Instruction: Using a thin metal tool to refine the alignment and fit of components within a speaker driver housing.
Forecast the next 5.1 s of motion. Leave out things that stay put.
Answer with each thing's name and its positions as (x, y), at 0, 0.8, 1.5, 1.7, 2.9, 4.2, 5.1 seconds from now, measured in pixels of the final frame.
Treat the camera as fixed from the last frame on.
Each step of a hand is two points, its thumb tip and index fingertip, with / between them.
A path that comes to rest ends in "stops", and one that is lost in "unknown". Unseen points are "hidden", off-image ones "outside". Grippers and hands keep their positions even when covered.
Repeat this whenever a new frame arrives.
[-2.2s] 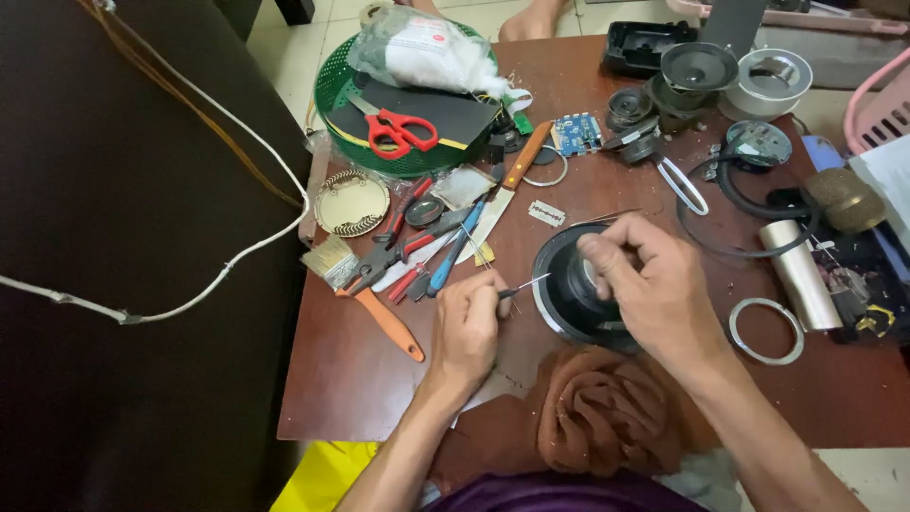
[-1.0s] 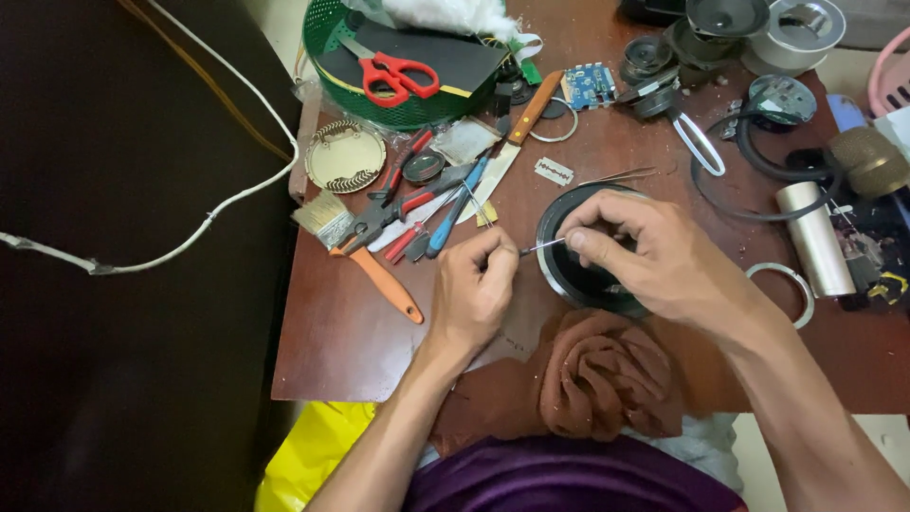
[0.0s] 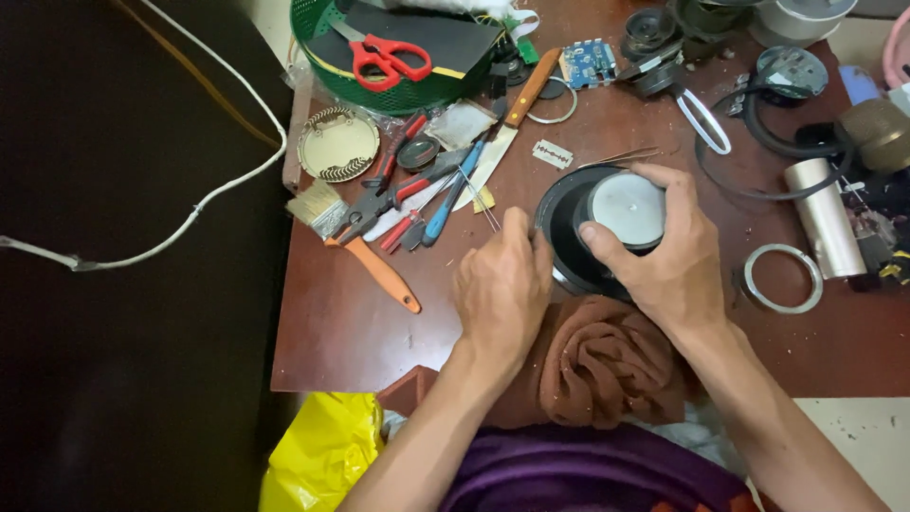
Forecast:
small thin screwdriver with dark handle: (532, 233) (523, 241) hidden hidden hidden hidden (507, 236)
left hand: (537, 235)/(524, 245) (534, 238)/(516, 244) (518, 237)/(524, 249) (526, 235)/(523, 242) (524, 217)/(513, 227) (516, 241)/(506, 246) (528, 231)/(505, 240)
right hand: (591, 227)/(638, 172) (593, 224)/(640, 175) (569, 222)/(633, 181) (567, 225)/(631, 183) (569, 226)/(631, 182) (569, 229)/(626, 187) (581, 226)/(637, 159)

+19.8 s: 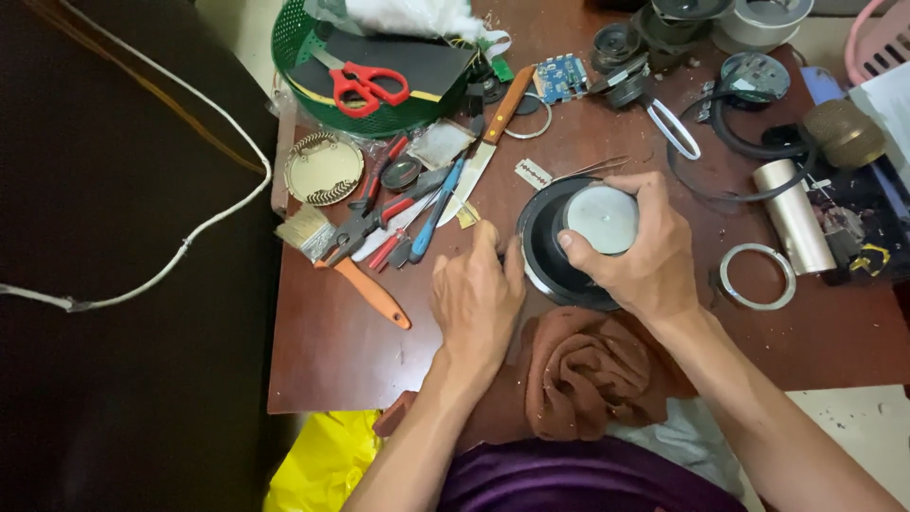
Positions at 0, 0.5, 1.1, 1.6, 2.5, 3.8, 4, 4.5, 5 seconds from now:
small thin screwdriver with dark handle: (500, 253) (501, 244) (501, 248) (502, 239) (507, 225) (493, 245) (498, 256) (519, 262) (513, 248)
left hand: (516, 245)/(497, 260) (515, 237)/(496, 252) (516, 243)/(497, 253) (515, 235)/(499, 245) (521, 222)/(501, 234) (506, 250)/(493, 246) (508, 267)/(504, 258) (524, 276)/(517, 267) (516, 256)/(511, 252)

